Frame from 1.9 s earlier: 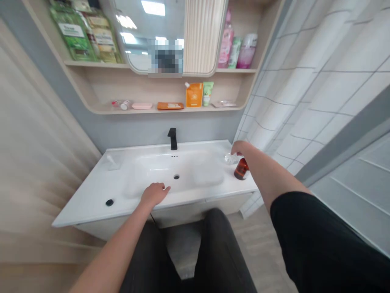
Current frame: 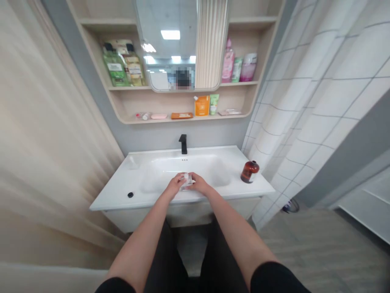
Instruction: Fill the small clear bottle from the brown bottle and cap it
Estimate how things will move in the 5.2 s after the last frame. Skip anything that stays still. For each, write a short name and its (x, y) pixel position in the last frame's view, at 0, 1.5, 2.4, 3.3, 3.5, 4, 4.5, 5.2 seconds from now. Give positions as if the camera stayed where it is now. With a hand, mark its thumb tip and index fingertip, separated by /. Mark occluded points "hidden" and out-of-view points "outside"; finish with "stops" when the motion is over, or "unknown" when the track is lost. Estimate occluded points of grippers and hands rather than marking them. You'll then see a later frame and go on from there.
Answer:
small clear bottle: (186, 182) (185, 181) (186, 181) (186, 181) (186, 181) (186, 180) (184, 181) (179, 178)
white pump cap: (188, 177) (185, 177) (181, 170) (123, 180) (121, 181) (125, 184) stops
left hand: (188, 178)/(188, 177) (189, 183)/(185, 176) (184, 172)/(187, 167) (126, 182)/(123, 180) (123, 186)/(121, 181) (158, 182)/(156, 171) (187, 187)/(184, 177) (182, 183)/(177, 174)
right hand: (185, 189)/(187, 178) (184, 189)/(186, 177) (184, 189)/(186, 176) (184, 189)/(186, 177) (184, 188)/(187, 177) (184, 188)/(187, 176) (185, 188)/(185, 175) (251, 179)/(268, 175)

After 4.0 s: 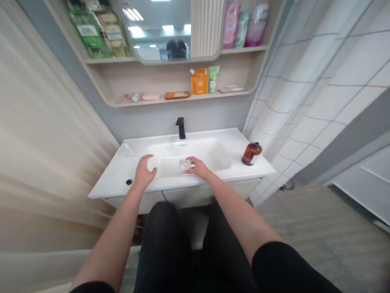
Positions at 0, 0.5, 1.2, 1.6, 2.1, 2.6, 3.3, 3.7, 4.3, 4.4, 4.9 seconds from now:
small clear bottle: (185, 165) (183, 166) (177, 163) (176, 162) stops
brown bottle: (251, 154) (251, 154) (251, 154) (251, 153) (205, 158) (192, 162) (189, 163) stops
left hand: (156, 169)/(152, 157) (186, 173)/(182, 163) (181, 168)/(175, 160) (180, 168)/(173, 158) (177, 165)/(171, 157) (177, 166)/(168, 156) (179, 166)/(171, 157) (178, 166)/(171, 156) stops
right hand: (184, 173)/(186, 161) (184, 173)/(184, 160) (253, 161)/(270, 156) (242, 158)/(252, 152) (201, 164)/(206, 154) (191, 170)/(192, 160) (190, 173)/(191, 161) stops

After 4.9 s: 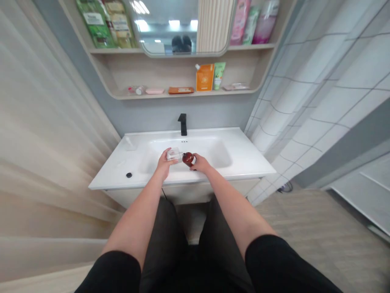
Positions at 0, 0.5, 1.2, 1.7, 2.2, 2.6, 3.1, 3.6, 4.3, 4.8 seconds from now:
small clear bottle: (174, 155) (174, 156) (173, 156) (174, 157) (174, 156) (174, 155) (174, 152) (175, 148) (180, 144) (185, 140)
left hand: (178, 161)/(171, 149) (177, 161)/(171, 148) (176, 161)/(171, 147) (176, 161)/(170, 147) (177, 161)/(171, 147) (178, 160)/(172, 145) (178, 157)/(174, 142) (178, 155)/(176, 138) (182, 152)/(180, 133) (184, 150)/(184, 131)

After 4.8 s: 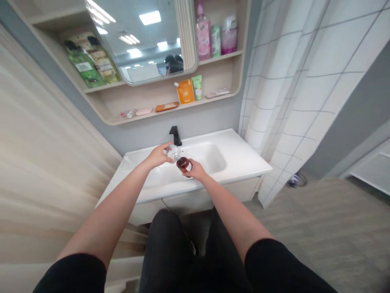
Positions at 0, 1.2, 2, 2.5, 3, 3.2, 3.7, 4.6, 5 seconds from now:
small clear bottle: (174, 152) (179, 147) (180, 149) (173, 153) (162, 169) (162, 169) (164, 169) (166, 172) (167, 172)
brown bottle: (184, 165) (185, 163) (186, 164) (187, 165) (189, 164) (190, 163) (221, 157) (241, 149) (237, 149)
left hand: (175, 161)/(174, 143) (178, 157)/(182, 139) (178, 157)/(184, 140) (176, 160)/(171, 144) (167, 171)/(161, 168) (167, 172)/(159, 168) (167, 172)/(160, 169) (170, 175)/(164, 170) (171, 176)/(165, 170)
right hand: (183, 174)/(185, 164) (183, 172)/(186, 162) (183, 173)/(186, 162) (183, 172)/(186, 162) (184, 170)/(189, 160) (184, 169)/(191, 160) (215, 162)/(222, 154) (233, 155)/(242, 147) (233, 152)/(242, 144)

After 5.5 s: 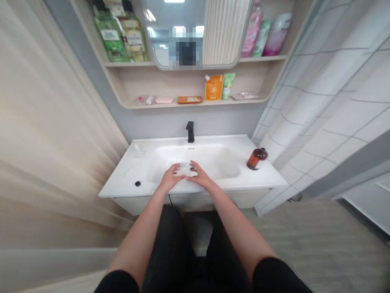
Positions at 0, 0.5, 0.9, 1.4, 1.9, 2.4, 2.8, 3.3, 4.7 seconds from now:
white pump cap: (130, 172) (130, 171) (130, 170) (172, 167) (185, 165) stops
left hand: (185, 176)/(181, 166) (152, 162)/(150, 158) (136, 171)/(131, 169) (178, 167)/(176, 163) (189, 167)/(187, 163) (186, 166)/(186, 160) (186, 167)/(187, 162) (184, 167)/(187, 162) (188, 168)/(183, 159)

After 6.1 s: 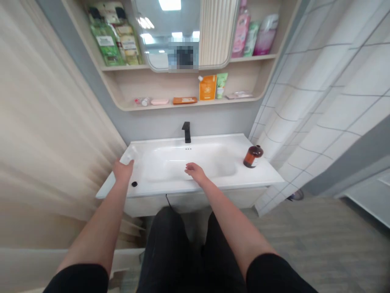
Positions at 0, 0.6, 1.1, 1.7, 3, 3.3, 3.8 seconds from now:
brown bottle: (252, 156) (252, 156) (253, 155) (236, 176) (197, 218) (200, 220) (198, 227)
black screw cap: (134, 184) (134, 184) (134, 183) (171, 185) (193, 218) (195, 214) (194, 214)
left hand: (132, 161)/(123, 160) (162, 176)/(164, 172) (136, 183)/(136, 181) (173, 186)/(170, 182) (198, 214)/(199, 191) (197, 213)/(192, 191) (197, 217)/(197, 194)
right hand: (185, 171)/(186, 167) (210, 167)/(213, 165) (243, 159)/(264, 150) (228, 180)/(236, 169) (189, 236)/(195, 202) (190, 238)/(197, 202) (192, 249)/(190, 207)

